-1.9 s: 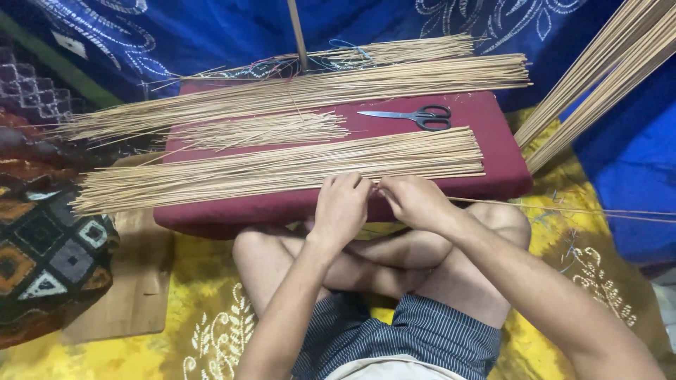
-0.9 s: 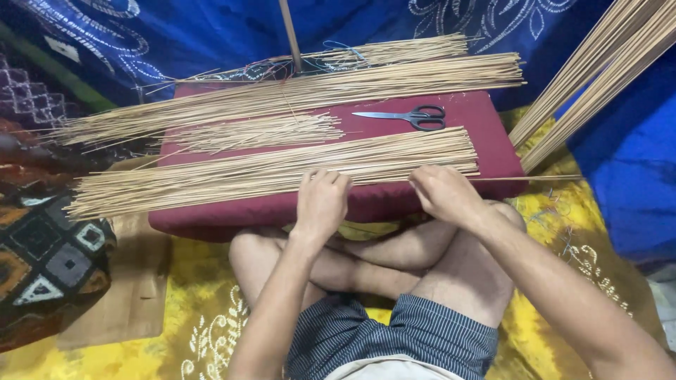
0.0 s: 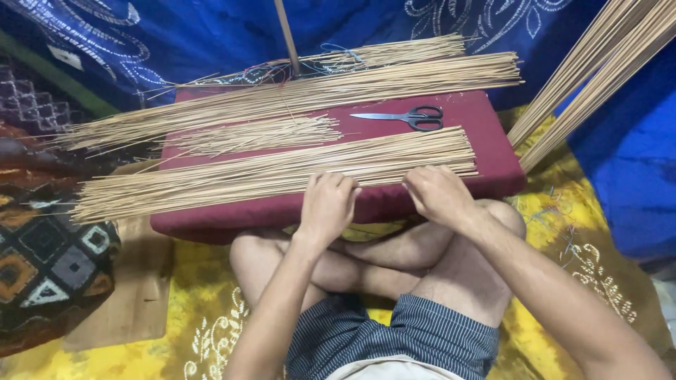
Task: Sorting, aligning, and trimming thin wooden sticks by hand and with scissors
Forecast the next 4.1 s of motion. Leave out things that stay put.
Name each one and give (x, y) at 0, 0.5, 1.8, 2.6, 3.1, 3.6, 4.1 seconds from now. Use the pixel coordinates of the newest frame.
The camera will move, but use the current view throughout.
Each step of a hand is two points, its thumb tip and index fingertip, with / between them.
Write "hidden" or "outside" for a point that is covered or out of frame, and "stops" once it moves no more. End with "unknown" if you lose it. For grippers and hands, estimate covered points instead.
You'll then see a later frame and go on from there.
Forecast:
pair of thin wooden sticks: (301, 191) (270, 180) hidden hidden hidden hidden hidden
short thin wooden stick: (284, 104) (284, 104) (284, 104) (284, 104) (284, 104) (286, 110) (276, 119)
left hand: (355, 191)/(355, 188) (358, 173)/(358, 172) (358, 179)/(356, 159) (359, 183)/(352, 158) (332, 172)/(323, 150) (297, 161)/(289, 146) (295, 158)/(289, 147)
right hand: (409, 187)/(411, 186) (455, 166)/(451, 164) (449, 178)/(476, 147) (452, 172)/(473, 142) (450, 138)/(463, 117) (306, 127)/(313, 124) (305, 122)/(308, 121)

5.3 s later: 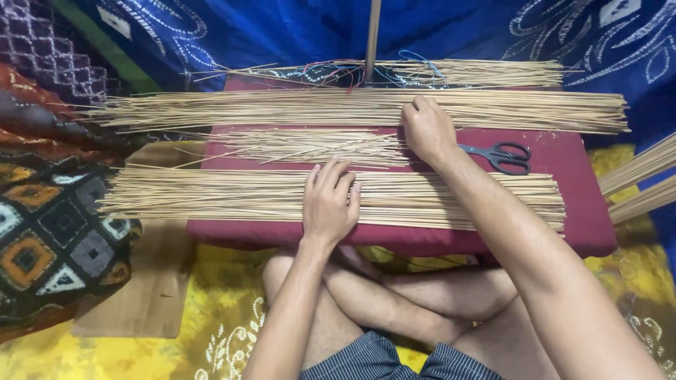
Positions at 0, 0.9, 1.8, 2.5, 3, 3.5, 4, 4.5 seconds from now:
long thin wooden sticks: (391, 114) (419, 149) (333, 204) (308, 206) (312, 203) (313, 202) (316, 204) (315, 216)
left hand: (359, 183)/(354, 173) (362, 196)/(361, 190) (378, 214)/(385, 208) (431, 206)/(432, 209) (431, 208)/(429, 203) (429, 207)/(427, 203) (430, 215)/(432, 210) (434, 234)/(438, 233)
right hand: (406, 122)/(410, 120) (442, 154)/(443, 151) (514, 224)/(515, 223) (546, 219)/(541, 214) (551, 211)/(552, 205) (555, 212)/(553, 208) (566, 223)/(571, 209) (553, 238)/(569, 219)

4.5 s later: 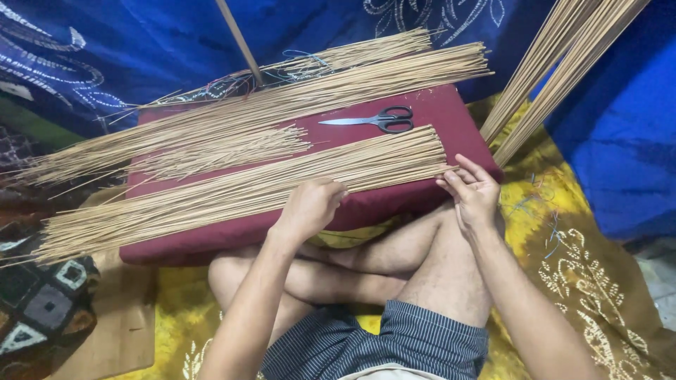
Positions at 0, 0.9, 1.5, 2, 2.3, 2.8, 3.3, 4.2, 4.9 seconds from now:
long thin wooden sticks: (232, 211) (225, 228) (227, 224) (268, 208) (295, 198) (345, 198) (376, 195) (404, 214) (367, 205)
left hand: (339, 198)/(342, 196) (339, 209)/(341, 208) (346, 199)/(345, 200) (328, 193)/(329, 196) (338, 195)/(337, 195) (338, 200)/(338, 204) (317, 201)/(315, 201) (310, 204)/(309, 205) (318, 213)/(320, 213)
right hand: (450, 176)/(460, 157) (436, 179)/(458, 149) (378, 198)/(377, 199) (384, 196)/(383, 191) (389, 194)/(386, 195) (368, 205)/(369, 204) (387, 203)/(385, 201) (360, 209)/(355, 209) (351, 211)/(350, 211)

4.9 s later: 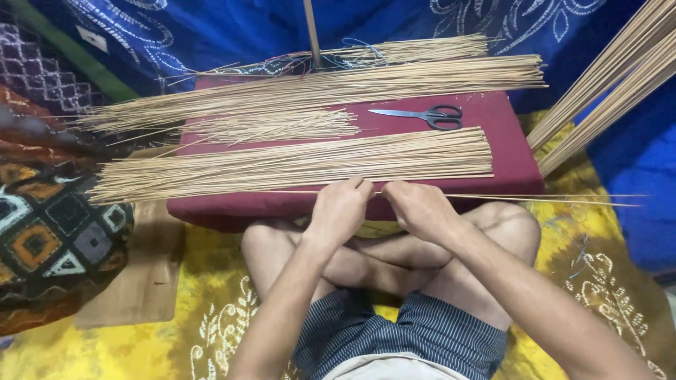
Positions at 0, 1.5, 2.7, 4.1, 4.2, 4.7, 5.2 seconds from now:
long thin wooden sticks: (412, 193) (249, 199) (257, 212) (282, 189) (283, 187) (338, 191) (391, 195)
left hand: (362, 194)/(365, 194) (374, 184)/(376, 185) (389, 188)/(392, 198) (377, 192)/(372, 197) (383, 195)/(377, 199) (366, 193)/(361, 195) (375, 194)/(372, 194)
right hand: (394, 197)/(392, 198) (462, 171)/(461, 157) (476, 177)/(488, 161) (451, 207)/(453, 206) (434, 209)/(435, 207) (461, 206)/(460, 207) (442, 208)/(440, 210)

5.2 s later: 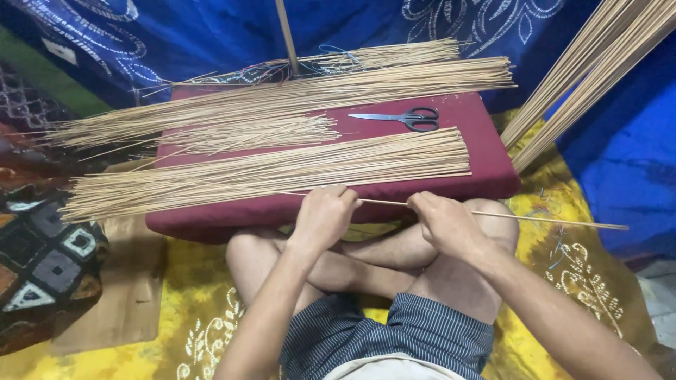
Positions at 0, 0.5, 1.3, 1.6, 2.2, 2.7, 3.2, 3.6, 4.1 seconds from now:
long thin wooden sticks: (370, 201) (411, 210) (418, 213) (419, 215) (418, 214) (417, 200) (407, 205) (382, 189) (386, 190)
left hand: (354, 200)/(351, 201) (362, 205)/(360, 205) (333, 191)/(339, 192) (352, 194)/(361, 193) (334, 191)/(342, 190) (340, 179)/(330, 174) (338, 160)/(351, 151) (333, 162)/(345, 154) (340, 162)/(352, 154)
right hand: (421, 212)/(419, 213) (406, 214)/(403, 213) (408, 210)/(400, 210) (388, 204)/(383, 203) (393, 207)/(385, 204) (406, 195)/(397, 199) (401, 202)/(395, 204) (419, 131)/(419, 127) (425, 128)/(431, 114)

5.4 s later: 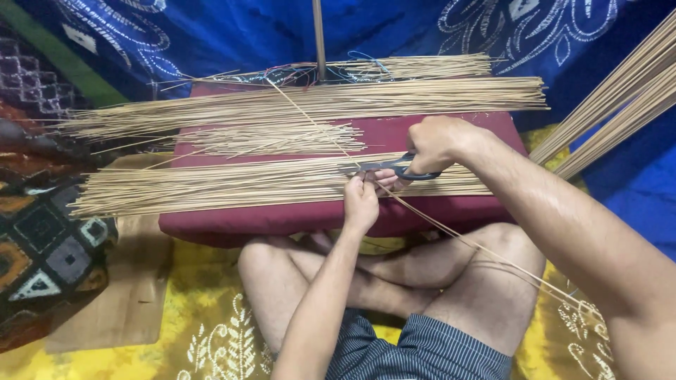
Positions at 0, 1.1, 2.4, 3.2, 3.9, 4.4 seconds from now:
black-handled scissors: (393, 165) (388, 167) (435, 129) stops
long thin wooden sticks: (420, 213) (423, 216) (473, 244) (478, 212) (505, 209) (454, 187)
left hand: (366, 173)/(379, 170) (366, 174)/(379, 176) (365, 172)/(379, 165) (282, 152)/(300, 147) (357, 197)/(362, 198) (347, 195)/(350, 192)
right hand: (413, 175)/(426, 166) (412, 179)/(418, 159) (451, 134)/(455, 126) (420, 196)/(419, 207) (397, 205)/(385, 201) (423, 192)/(413, 187)

